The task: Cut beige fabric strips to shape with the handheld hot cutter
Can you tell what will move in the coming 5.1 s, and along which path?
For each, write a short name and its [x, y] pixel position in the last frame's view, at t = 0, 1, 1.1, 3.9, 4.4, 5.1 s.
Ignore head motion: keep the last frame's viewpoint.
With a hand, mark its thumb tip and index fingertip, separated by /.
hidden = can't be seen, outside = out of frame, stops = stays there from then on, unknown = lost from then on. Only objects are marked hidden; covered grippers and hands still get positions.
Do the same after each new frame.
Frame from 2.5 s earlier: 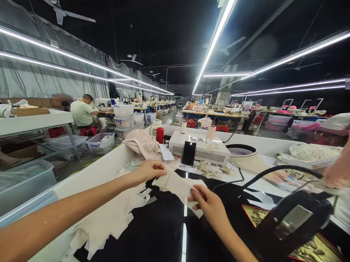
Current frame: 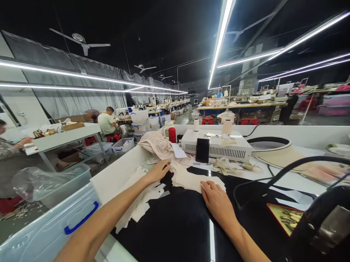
beige fabric piece: hidden [138, 195] [141, 197] outside outside outside
black handheld hot cutter: [323, 229] [323, 229] [323, 229] [323, 229] [323, 229] [334, 225]
left hand: [171, 169]/[171, 163] [147, 175]/[145, 174] [153, 177]/[152, 181] [195, 256]/outside [206, 237]/[208, 236] outside
right hand: [203, 187]/[200, 183] [195, 191]/[190, 187] [188, 195]/[183, 186] unknown

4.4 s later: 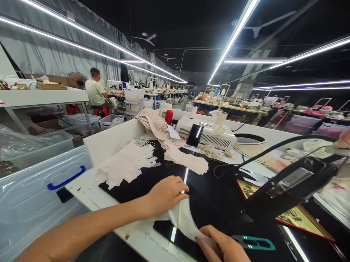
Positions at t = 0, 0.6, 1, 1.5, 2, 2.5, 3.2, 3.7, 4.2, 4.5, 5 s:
beige fabric piece: [183, 217] [189, 233] [189, 233] [193, 243] [194, 244] [191, 241] [189, 239] [189, 239] [190, 244] stops
black handheld hot cutter: [287, 189] [293, 186] [255, 174] [229, 163] [224, 162] [225, 160] [224, 160] [220, 159] [221, 160] [220, 160] [218, 160]
left hand: [188, 197]/[189, 197] [184, 222]/[188, 228] [188, 217]/[190, 225] [193, 222]/[190, 222] [192, 218]/[190, 222] [188, 216]/[190, 222] [189, 215]/[189, 222] [186, 214]/[191, 216] stops

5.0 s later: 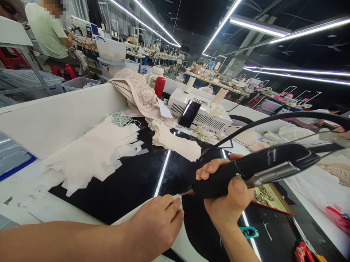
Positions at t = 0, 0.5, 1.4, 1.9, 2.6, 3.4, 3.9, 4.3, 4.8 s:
beige fabric piece: [179, 242] [177, 241] [149, 195] [152, 194] [151, 193] [152, 193] [152, 194] [150, 195] [167, 188]
black handheld hot cutter: [252, 170] [250, 171] [316, 222] [316, 224] [316, 223] [323, 227] [342, 239] [332, 240] [338, 245]
left hand: [176, 213]/[180, 211] [174, 210]/[178, 211] [191, 227]/[183, 231] [193, 221]/[188, 225] [195, 221]/[190, 223] [196, 223]/[192, 224] [196, 226]/[190, 226] [195, 224]/[190, 225] [177, 211]/[181, 216]
right hand: [231, 172]/[232, 158] [227, 175]/[231, 158] [274, 221]/[271, 195] [271, 220]/[274, 199] [275, 222]/[273, 202] [279, 223]/[277, 206] [281, 229]/[283, 213] [277, 232]/[281, 217] [278, 234]/[284, 211]

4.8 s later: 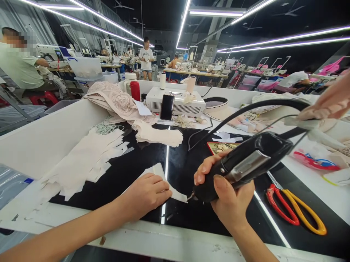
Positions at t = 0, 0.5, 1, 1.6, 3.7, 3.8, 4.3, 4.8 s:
beige fabric piece: [155, 175] [154, 175] [154, 175] [154, 175] [159, 204] [155, 208] [146, 205] [144, 204]
black handheld hot cutter: [243, 166] [232, 155] [218, 153] [230, 157] [220, 141] [221, 141] [216, 146] [208, 147]
left hand: [166, 191]/[171, 194] [168, 192]/[169, 197] [169, 193]/[170, 197] [167, 192]/[168, 198] [165, 196]/[161, 201] [165, 193]/[162, 195] [173, 198]/[179, 182] [168, 199]/[173, 186]
right hand: [212, 173]/[220, 158] [204, 160]/[214, 147] [192, 156]/[203, 148] [203, 159]/[214, 150] [201, 144]/[211, 138] [202, 143]/[213, 139] [196, 145]/[206, 141] [187, 149]/[197, 145]

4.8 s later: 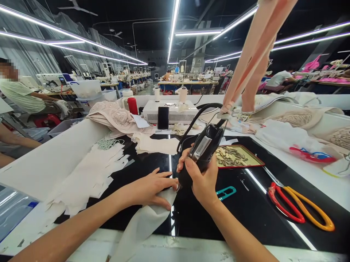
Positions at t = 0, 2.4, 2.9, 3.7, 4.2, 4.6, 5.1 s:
beige fabric piece: [149, 218] hidden hidden [163, 196] [162, 196] [162, 197] [153, 209]
black handheld hot cutter: [201, 153] hidden hidden [209, 162] [202, 162] [205, 163] [216, 166]

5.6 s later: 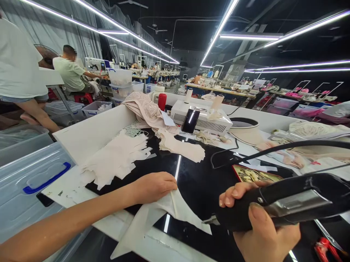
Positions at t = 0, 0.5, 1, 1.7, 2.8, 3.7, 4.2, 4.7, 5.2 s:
beige fabric piece: [167, 206] [166, 209] [167, 208] [167, 209] [170, 213] [169, 212] [170, 196] [167, 192] [167, 192]
black handheld hot cutter: [284, 202] [242, 163] [224, 154] [226, 159] [231, 167] [244, 173] [282, 196] [288, 201] [263, 186]
left hand: [172, 188]/[177, 192] [168, 190]/[177, 193] [169, 191]/[177, 192] [166, 189]/[175, 195] [168, 200]/[177, 206] [169, 200]/[177, 204] [180, 211]/[186, 216] [178, 218]/[185, 219] [179, 218]/[186, 218]
right hand: [247, 196]/[255, 188] [217, 160]/[228, 155] [202, 154]/[211, 150] [204, 159]/[214, 154] [207, 165]/[217, 160] [217, 170]/[227, 164] [240, 190]/[253, 182] [242, 196]/[255, 186] [225, 182]/[239, 176]

